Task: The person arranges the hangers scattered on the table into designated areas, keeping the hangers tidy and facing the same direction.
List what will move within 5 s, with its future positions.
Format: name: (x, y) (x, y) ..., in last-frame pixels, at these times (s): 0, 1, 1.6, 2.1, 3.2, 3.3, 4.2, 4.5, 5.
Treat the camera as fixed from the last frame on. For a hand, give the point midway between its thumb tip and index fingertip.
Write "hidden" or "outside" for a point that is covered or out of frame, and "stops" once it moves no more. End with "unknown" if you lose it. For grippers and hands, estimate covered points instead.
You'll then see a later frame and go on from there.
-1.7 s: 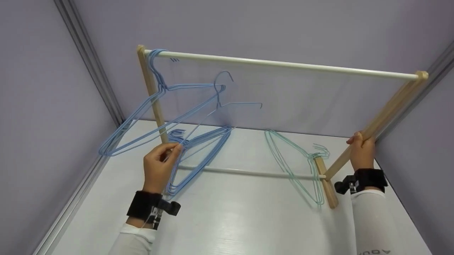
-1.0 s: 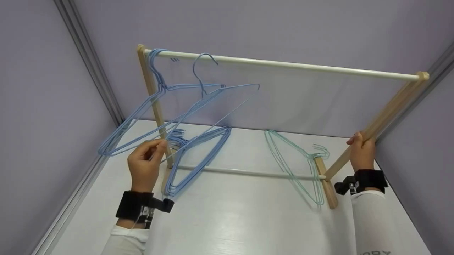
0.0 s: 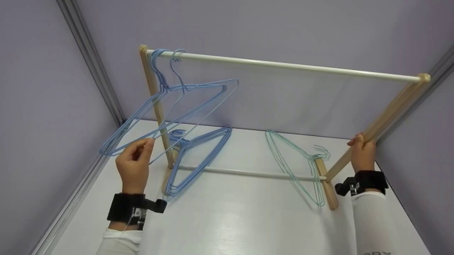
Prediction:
blue wire hanger: (186, 107) (173, 108) (173, 109) (174, 108) (171, 109) (171, 109) hidden hidden hidden
left hand: (153, 141) (142, 142) (136, 145) (135, 152) (166, 167) (165, 167) (174, 162) stops

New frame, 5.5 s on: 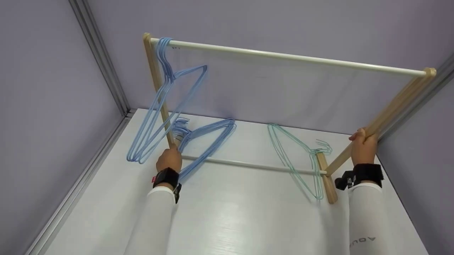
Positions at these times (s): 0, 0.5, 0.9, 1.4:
blue wire hanger: (199, 142) (204, 139) (211, 136) (226, 129)
left hand: (179, 148) (185, 146) (193, 146) (200, 139)

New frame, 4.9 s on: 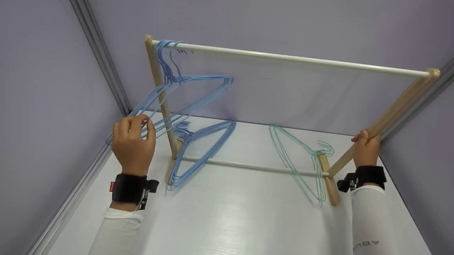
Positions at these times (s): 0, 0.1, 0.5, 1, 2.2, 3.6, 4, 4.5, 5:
left hand: (148, 119) (148, 119) (154, 123) (172, 134) (180, 158) (176, 166) (174, 166) (176, 164) (182, 161)

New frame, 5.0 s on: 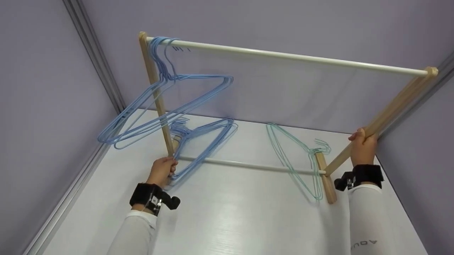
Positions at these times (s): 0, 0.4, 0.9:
blue wire hanger: (199, 145) (204, 142) (215, 142)
left hand: (179, 160) (185, 155) (194, 155)

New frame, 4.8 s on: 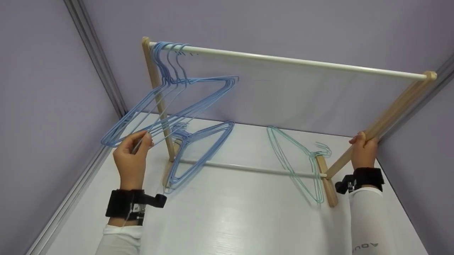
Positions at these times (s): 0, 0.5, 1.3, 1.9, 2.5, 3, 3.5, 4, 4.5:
left hand: (151, 133) (148, 138) (164, 151) (178, 157) (176, 165) (175, 166) (175, 163) (176, 161) (180, 157)

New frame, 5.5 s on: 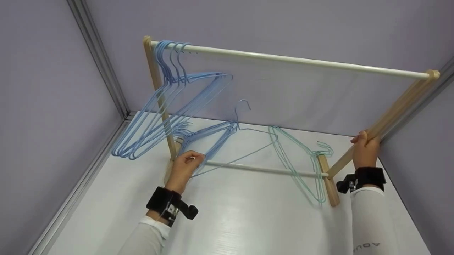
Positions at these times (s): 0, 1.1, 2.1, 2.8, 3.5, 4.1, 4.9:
blue wire hanger: (233, 143) (225, 107) (200, 96) (193, 100) stops
left hand: (206, 156) (188, 135) (170, 127) (165, 129) (159, 135) (164, 145) (175, 160)

